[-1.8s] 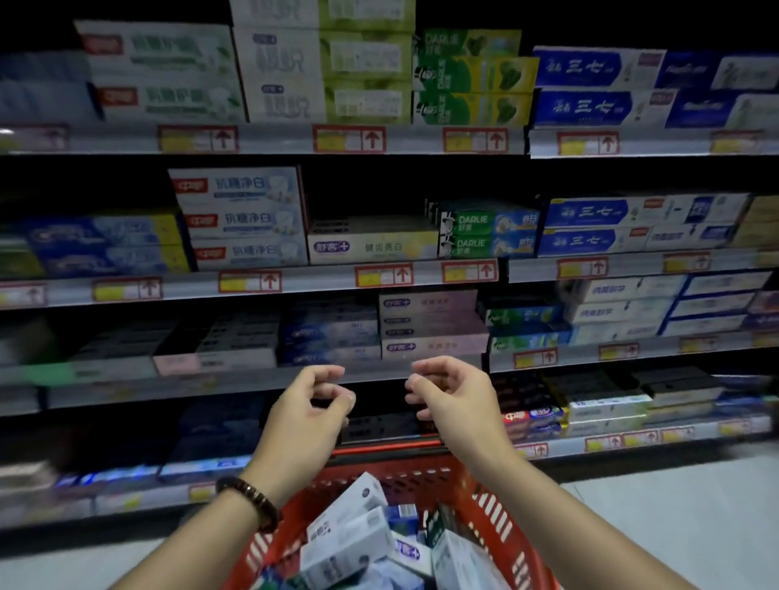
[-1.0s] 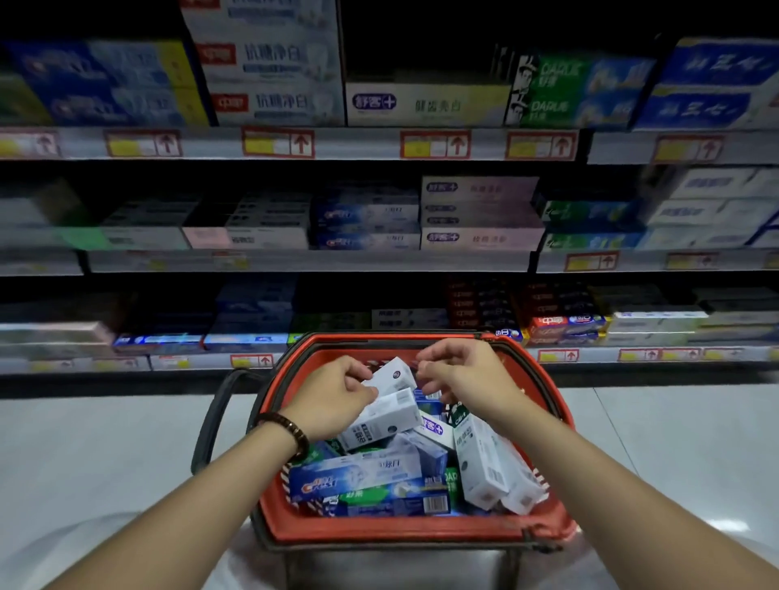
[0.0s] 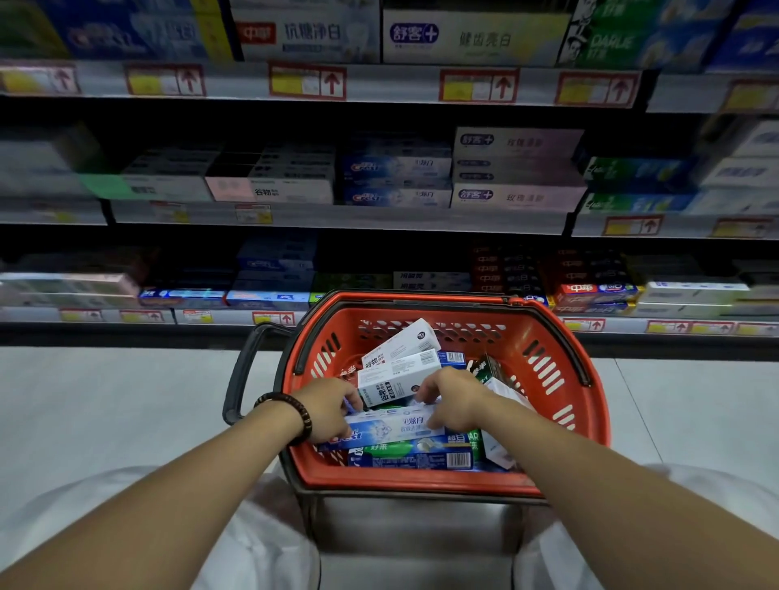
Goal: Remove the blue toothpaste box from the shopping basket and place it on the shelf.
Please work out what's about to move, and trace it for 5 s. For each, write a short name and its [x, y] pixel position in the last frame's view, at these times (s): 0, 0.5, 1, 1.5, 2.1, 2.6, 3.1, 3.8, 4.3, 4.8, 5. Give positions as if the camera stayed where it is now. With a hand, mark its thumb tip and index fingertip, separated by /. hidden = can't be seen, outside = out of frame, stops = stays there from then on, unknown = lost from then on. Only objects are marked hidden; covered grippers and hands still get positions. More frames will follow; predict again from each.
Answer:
blue Crest toothpaste box: [385, 426] [380, 428] [393, 416] [397, 377] [401, 320] [403, 282] [407, 256] [405, 207] [412, 161] [401, 163] [396, 168]
left hand: [350, 431]/[359, 409] [336, 388]/[357, 381] [323, 374]/[353, 368] [328, 377]/[341, 351] [332, 317]/[339, 296] [329, 284]/[325, 276] [326, 263]/[331, 252] [333, 230]/[328, 198] [348, 183]/[342, 155] [349, 179]/[338, 157] [347, 183]/[332, 162]
right hand: [430, 424]/[420, 399] [431, 427]/[420, 402] [444, 404]/[433, 388] [455, 378]/[444, 365] [463, 323]/[455, 309] [467, 274]/[477, 274] [481, 256]/[482, 255] [474, 221]/[486, 203] [468, 186]/[482, 167] [444, 181]/[460, 165] [438, 183]/[458, 166]

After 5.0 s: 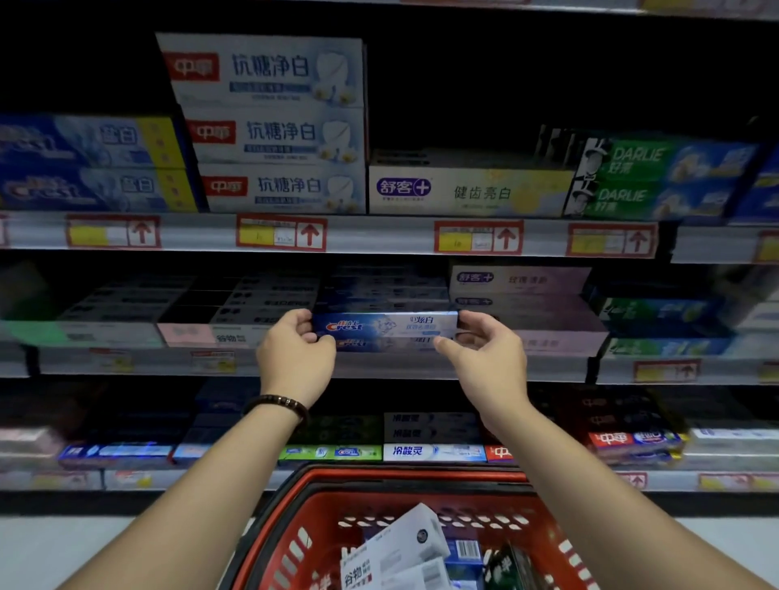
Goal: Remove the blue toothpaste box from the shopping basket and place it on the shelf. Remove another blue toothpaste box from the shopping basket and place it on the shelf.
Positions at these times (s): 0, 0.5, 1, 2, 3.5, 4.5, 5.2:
white toothpaste box with black lettering: [411, 578] [411, 578] [411, 578] [411, 578] [411, 578] outside outside
left hand: [327, 335]/[310, 309] [332, 334]/[310, 309] [342, 336]/[314, 311] [343, 333]/[309, 302] [380, 518]/[368, 486] outside outside
right hand: [436, 336]/[458, 314] [431, 335]/[461, 312] [427, 341]/[460, 314] [429, 341]/[469, 311] [485, 523]/[482, 513] outside outside

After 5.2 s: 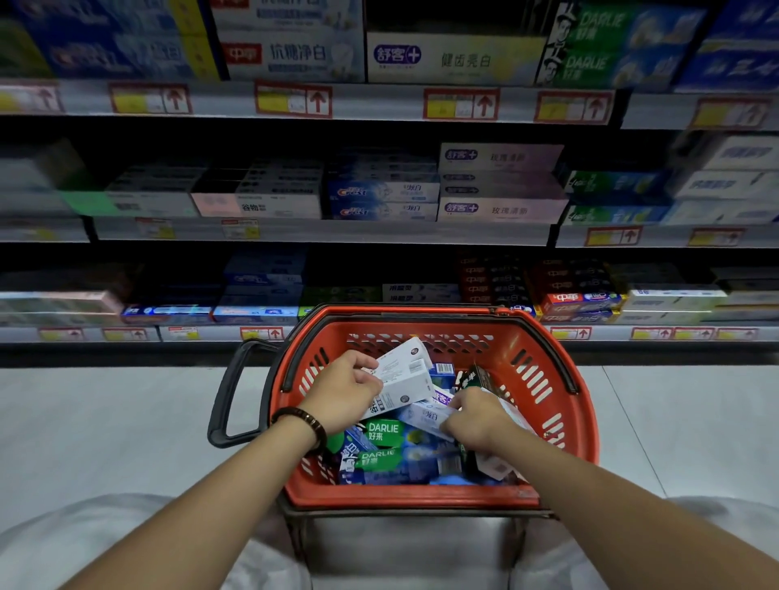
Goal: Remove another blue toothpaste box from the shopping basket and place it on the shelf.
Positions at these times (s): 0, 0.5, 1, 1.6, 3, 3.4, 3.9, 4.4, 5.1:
blue Crest toothpaste box: [425, 417] [431, 405] [444, 391] [430, 364] [425, 260] [418, 222] [402, 184] [390, 157] [385, 152]
left hand: [377, 378]/[378, 366] [376, 376]/[377, 363] [378, 382]/[374, 368] [376, 378]/[366, 374] [349, 273]/[342, 253] [346, 237]/[337, 213] [339, 205]/[335, 175] [338, 176]/[323, 150] [350, 181]/[329, 176]
right hand: [447, 425]/[452, 422] [459, 404]/[466, 411] [471, 361]/[474, 374] [489, 333]/[486, 346] [504, 256]/[498, 265] [498, 226]/[493, 229] [460, 189]/[465, 183] [456, 173]/[453, 152] [440, 174]/[449, 175]

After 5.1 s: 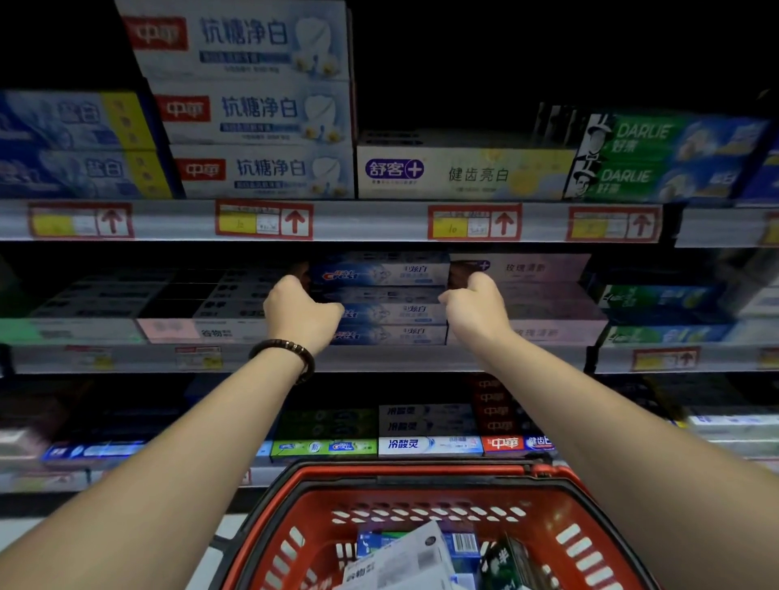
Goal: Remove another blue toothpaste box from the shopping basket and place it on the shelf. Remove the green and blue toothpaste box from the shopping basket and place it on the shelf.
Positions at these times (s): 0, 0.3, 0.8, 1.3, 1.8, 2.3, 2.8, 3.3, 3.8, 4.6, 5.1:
left hand: [337, 304]/[310, 300] [343, 305]/[314, 303] [345, 301]/[316, 300] [335, 293]/[304, 284] [329, 310]/[308, 285] [355, 378]/[340, 347] [370, 484]/[359, 445] [351, 546]/[345, 517] outside outside outside
right hand: [450, 296]/[461, 299] [443, 299]/[459, 300] [441, 301]/[458, 300] [444, 292]/[460, 295] [456, 313]/[467, 287] [469, 375]/[472, 346] [492, 474]/[492, 440] [497, 551]/[485, 529] outside outside outside

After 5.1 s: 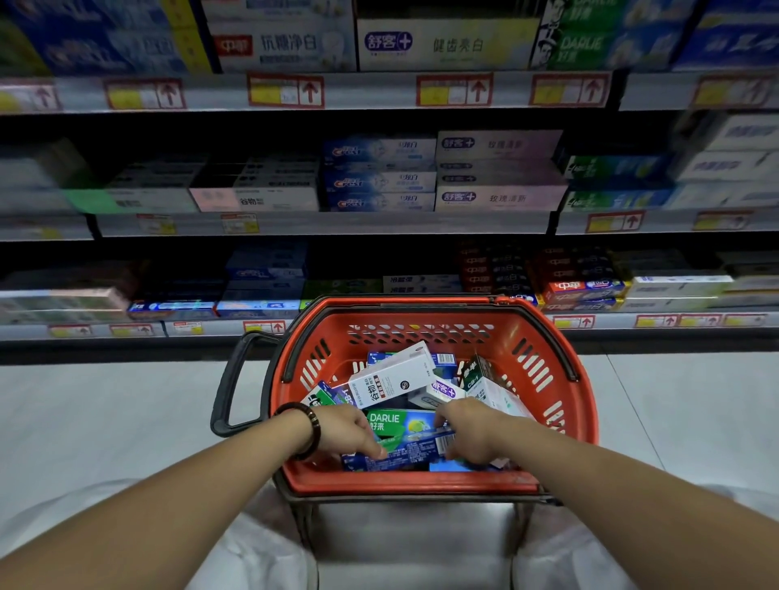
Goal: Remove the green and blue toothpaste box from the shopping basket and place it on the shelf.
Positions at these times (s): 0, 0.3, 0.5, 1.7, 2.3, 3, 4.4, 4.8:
green and blue Darlie toothpaste box: [402, 450] [400, 442] [402, 433] [406, 332] [413, 299] [434, 263] [554, 144] [615, 62]
left hand: [388, 453]/[374, 442] [382, 452]/[369, 426] [375, 456]/[367, 416] [366, 363]/[361, 322] [362, 313]/[366, 289] [382, 275]/[361, 261] [471, 149]/[464, 144] [526, 71]/[509, 55]
right hand: [445, 451]/[437, 420] [447, 445]/[438, 410] [446, 435]/[440, 399] [451, 363]/[456, 322] [461, 325]/[469, 280] [498, 270]/[506, 266] [630, 166]/[636, 162] [692, 82]/[708, 73]

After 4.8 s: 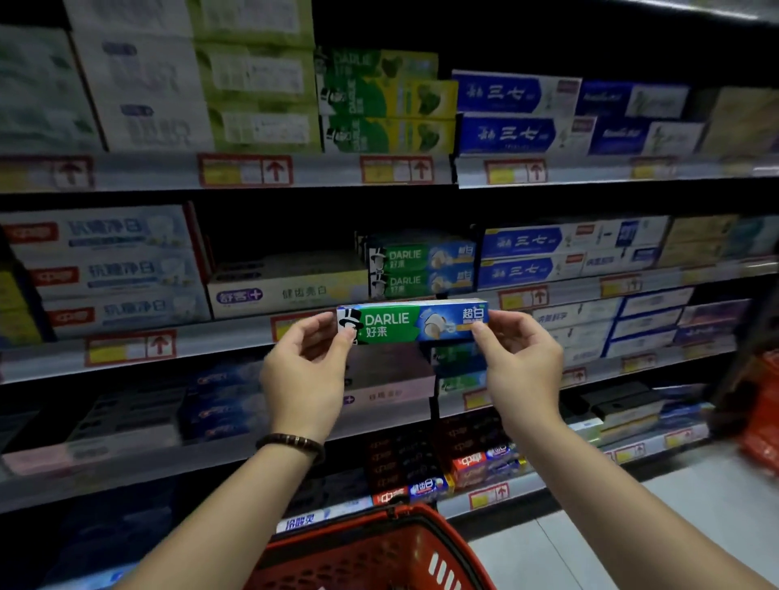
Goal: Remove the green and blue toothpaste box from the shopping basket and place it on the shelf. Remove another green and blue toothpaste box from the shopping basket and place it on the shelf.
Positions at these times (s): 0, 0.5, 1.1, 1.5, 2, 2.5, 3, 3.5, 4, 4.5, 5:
green and blue Darlie toothpaste box: [413, 321] [419, 246] [415, 225] [417, 222] stops
left hand: [348, 327]/[334, 314] [362, 265]/[354, 247] [374, 244]/[343, 218] [384, 248]/[366, 232] [390, 249]/[366, 237] [397, 243]/[360, 219] [398, 242]/[361, 214] [372, 265]/[352, 229] [329, 337]/[318, 305] [253, 431]/[247, 407] [212, 527]/[209, 498]
right hand: [477, 322]/[485, 317] [478, 244]/[484, 234] [467, 246]/[474, 215] [465, 252]/[471, 216] [456, 259]/[470, 219] [454, 260]/[469, 219] [458, 254]/[473, 215] [454, 267]/[469, 237] [416, 321]/[419, 294] [362, 418]/[366, 388] [323, 506]/[324, 474]

